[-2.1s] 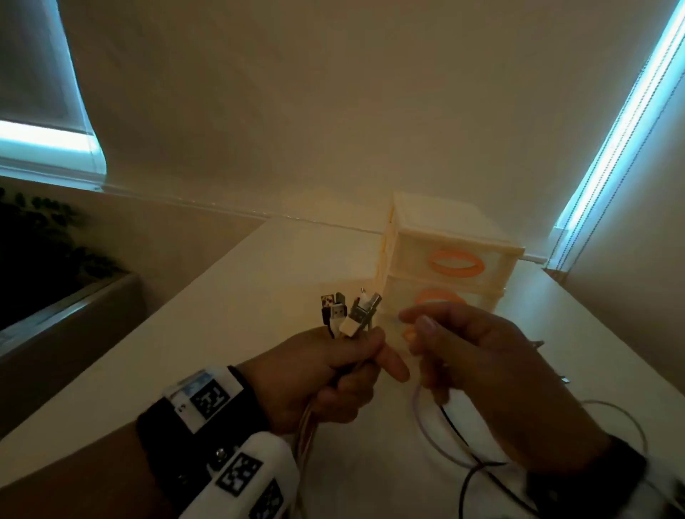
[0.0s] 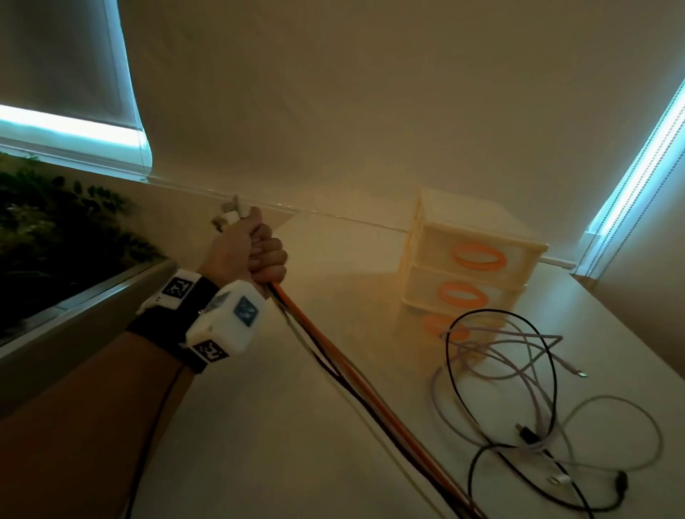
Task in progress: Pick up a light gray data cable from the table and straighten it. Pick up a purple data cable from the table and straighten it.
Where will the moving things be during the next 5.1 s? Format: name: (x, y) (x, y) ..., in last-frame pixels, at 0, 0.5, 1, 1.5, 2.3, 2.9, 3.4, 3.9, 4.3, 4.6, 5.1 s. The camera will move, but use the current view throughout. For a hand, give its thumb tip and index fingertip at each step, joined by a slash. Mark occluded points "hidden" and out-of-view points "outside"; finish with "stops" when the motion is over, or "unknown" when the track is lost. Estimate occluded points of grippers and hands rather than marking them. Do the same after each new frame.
bundle of data cables: hidden hidden hidden (333, 371) (287, 313) hidden hidden hidden hidden hidden hidden

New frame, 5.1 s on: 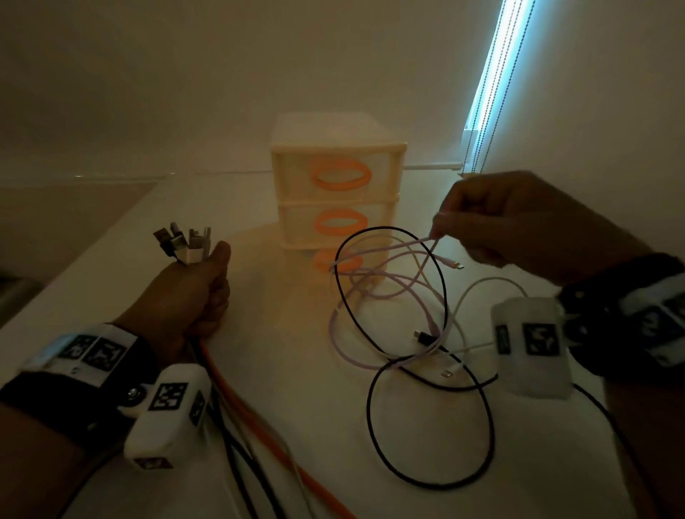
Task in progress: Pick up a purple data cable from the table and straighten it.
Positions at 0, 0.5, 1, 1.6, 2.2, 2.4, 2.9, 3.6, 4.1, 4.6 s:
bundle of data cables: hidden (210, 384) (205, 383) (210, 382) (197, 360) (210, 367) (217, 358) (182, 339) (171, 324) (205, 350)
purple data cable: (386, 283) (385, 286) (388, 276) (382, 259) (393, 260) (385, 260) (371, 258) (266, 261) (277, 302) (294, 267)

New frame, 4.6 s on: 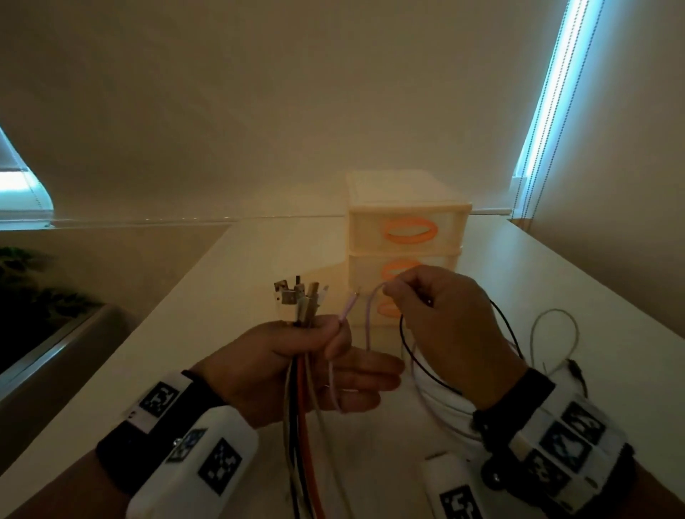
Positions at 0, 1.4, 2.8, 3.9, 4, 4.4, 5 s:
bundle of data cables: (300, 391) (311, 395) (276, 399) (292, 386) (291, 389) (308, 410) (296, 385)
purple data cable: (370, 316) (353, 342) (349, 347) (318, 341) (314, 339) (356, 360) (304, 316)
left hand: (344, 324)/(339, 352) (353, 316)/(346, 346) (322, 302)/(314, 321) (267, 264)/(273, 281) (261, 261)/(267, 279) (360, 334)/(355, 364) (266, 265)/(282, 280)
right hand: (389, 279)/(387, 297) (364, 301)/(371, 321) (390, 306)/(411, 335) (360, 364)/(350, 374) (363, 366)/(357, 378) (376, 316)/(388, 322) (364, 353)/(366, 368)

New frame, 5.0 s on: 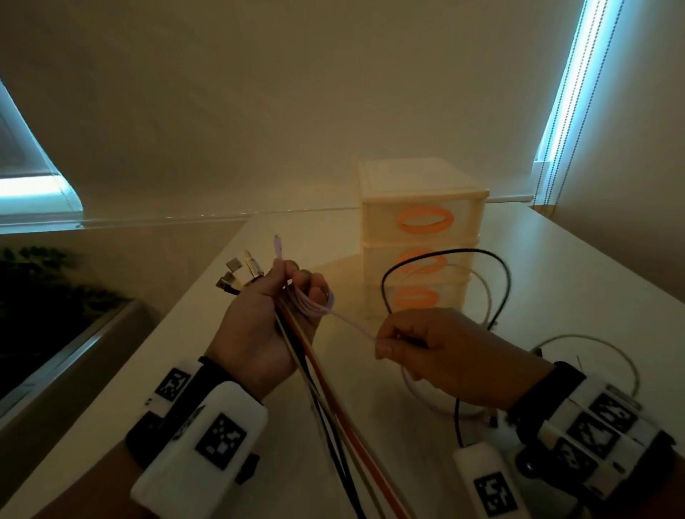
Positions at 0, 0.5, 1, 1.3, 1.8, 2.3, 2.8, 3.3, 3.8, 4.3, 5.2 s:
bundle of data cables: (312, 375) (298, 372) (297, 372) (332, 375) (315, 374) (307, 368) (286, 367) (297, 362) (270, 357) (316, 366) (292, 354)
purple data cable: (319, 307) (288, 282) (350, 317) (359, 322) (317, 302) (320, 301) (288, 277) (300, 285) (287, 283) (324, 302) (313, 288)
left hand: (281, 257)/(296, 272) (255, 242)/(259, 252) (330, 275)/(320, 294) (357, 284)/(361, 314) (284, 254)/(293, 275) (276, 247)/(280, 267) (238, 234)/(235, 250) (254, 242)/(254, 259) (248, 229)/(244, 247) (302, 261)/(315, 284) (263, 241)/(271, 259)
right hand: (378, 343)/(381, 358) (397, 331)/(386, 348) (415, 289)/(428, 316) (389, 311)/(379, 316) (381, 353)/(375, 355) (406, 314)/(409, 318) (419, 349)/(420, 343) (416, 338)/(402, 306) (408, 305)/(415, 335) (366, 341)/(349, 338) (397, 294)/(400, 303)

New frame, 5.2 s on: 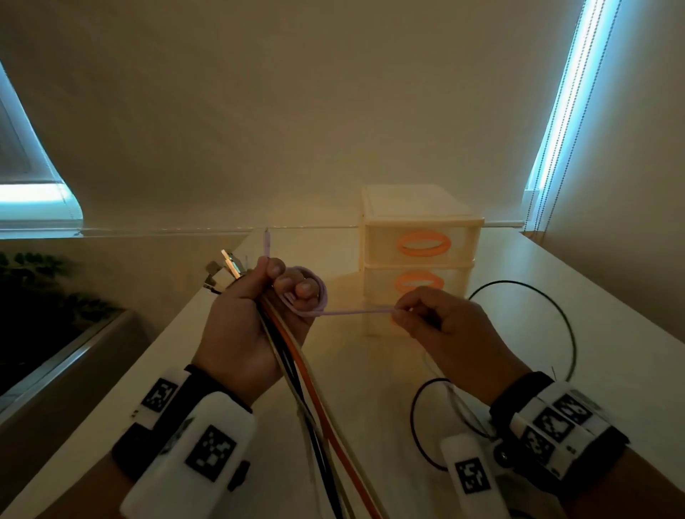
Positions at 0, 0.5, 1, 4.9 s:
purple data cable: (318, 305) (342, 320) hidden hidden
left hand: (272, 259)/(280, 276) (297, 265)/(305, 292) unknown
right hand: (397, 313)/(400, 323) (420, 277)/(411, 276) unknown

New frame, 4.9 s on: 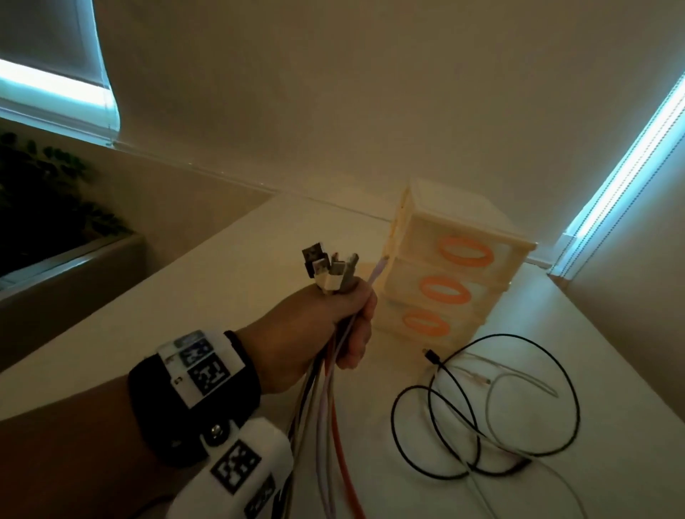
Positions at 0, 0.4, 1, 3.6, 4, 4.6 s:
bundle of data cables: hidden (333, 403) (346, 431) hidden hidden hidden
purple data cable: hidden (348, 386) (358, 425) hidden hidden hidden

